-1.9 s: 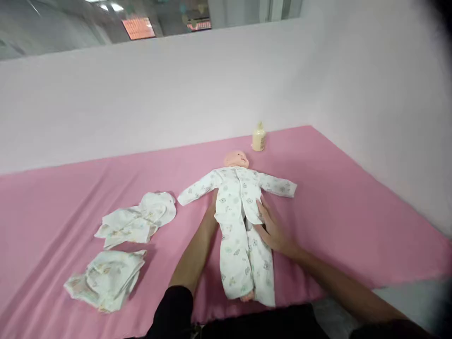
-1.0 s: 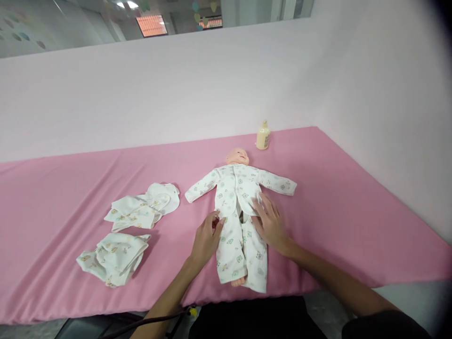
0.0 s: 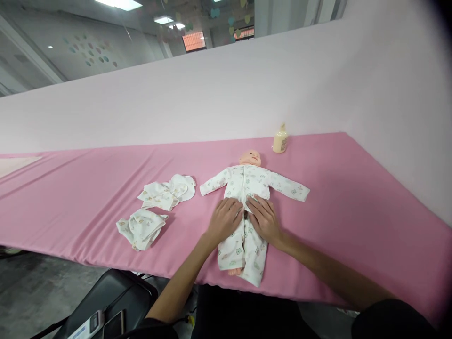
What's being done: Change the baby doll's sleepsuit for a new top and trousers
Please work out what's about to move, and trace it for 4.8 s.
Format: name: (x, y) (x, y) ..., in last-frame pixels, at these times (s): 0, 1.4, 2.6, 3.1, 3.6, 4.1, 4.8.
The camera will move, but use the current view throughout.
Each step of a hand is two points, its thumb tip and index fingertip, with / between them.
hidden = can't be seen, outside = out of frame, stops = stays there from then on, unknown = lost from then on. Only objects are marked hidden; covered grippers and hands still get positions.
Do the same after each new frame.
left hand: (241, 209)/(243, 208) (235, 177)/(238, 182) (243, 169)/(248, 166) (241, 168)/(243, 171) (240, 168)/(240, 167) (240, 169)/(242, 169) (243, 171)/(244, 176)
right hand: (252, 213)/(244, 203) (243, 170)/(247, 170) (248, 167)/(251, 170) (249, 168)/(251, 170) (245, 172)/(250, 174) (248, 175)/(249, 178) (249, 173)/(248, 174)

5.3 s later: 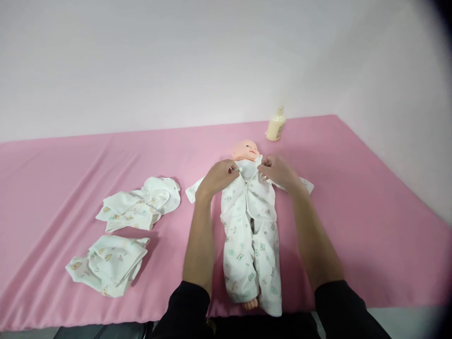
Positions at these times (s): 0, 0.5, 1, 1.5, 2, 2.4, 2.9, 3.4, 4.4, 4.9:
left hand: (238, 172)/(238, 176) (239, 172)/(236, 176) (237, 177)/(239, 173) (240, 189)/(244, 186) (242, 190)/(241, 197) (218, 183)/(217, 188) (219, 169)/(213, 167) (202, 165)/(202, 167) (199, 180)/(192, 185) (201, 171)/(198, 177)
right hand: (259, 170)/(262, 170) (252, 191)/(257, 191) (250, 189)/(250, 194) (251, 190)/(254, 194) (255, 192)/(254, 196) (269, 182)/(269, 187) (279, 171)/(277, 170) (223, 179)/(218, 175) (223, 179)/(222, 172) (218, 177)/(212, 169)

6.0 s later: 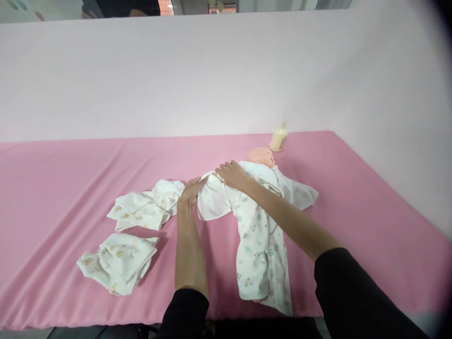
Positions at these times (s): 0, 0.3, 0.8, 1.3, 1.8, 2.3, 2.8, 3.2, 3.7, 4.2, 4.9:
white sleepsuit top with green print: (256, 190) (257, 191) (257, 191) (258, 191) (263, 187) (282, 190) (287, 191) (290, 190) (291, 192) (294, 193) (294, 195)
right hand: (223, 177)/(219, 173) (219, 178)/(216, 177) (221, 175)/(219, 174) (213, 173)/(211, 170) (216, 183)/(212, 174) (300, 183)/(307, 188) (315, 180)/(311, 185) (321, 178)/(317, 183) (312, 184)/(314, 191) (321, 182)/(318, 187) (325, 182)/(322, 187)

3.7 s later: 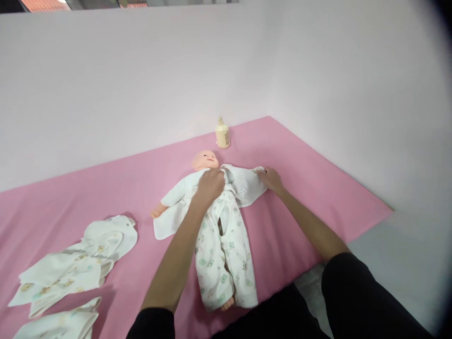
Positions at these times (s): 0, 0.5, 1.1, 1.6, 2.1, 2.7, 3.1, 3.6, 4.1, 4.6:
white sleepsuit top with green print: (244, 185) (247, 184) (249, 186) (248, 189) (252, 187) (250, 189) (253, 189) (256, 190) stops
left hand: (220, 179)/(220, 179) (230, 178)/(236, 175) (231, 178)/(238, 173) (238, 178)/(241, 177) (242, 179)/(239, 176) (242, 180)/(246, 174) (248, 179)/(246, 174) (250, 179)/(246, 175) (247, 180)/(251, 178) (252, 178)/(252, 172)
right hand: (259, 171)/(262, 177) (264, 167)/(264, 173) (267, 167)/(267, 172) (258, 171)/(255, 174) (273, 169)/(270, 172) (252, 170)/(254, 176) (263, 169)/(268, 176) (264, 171)/(269, 175) (256, 170)/(259, 173) (266, 171)/(272, 177)

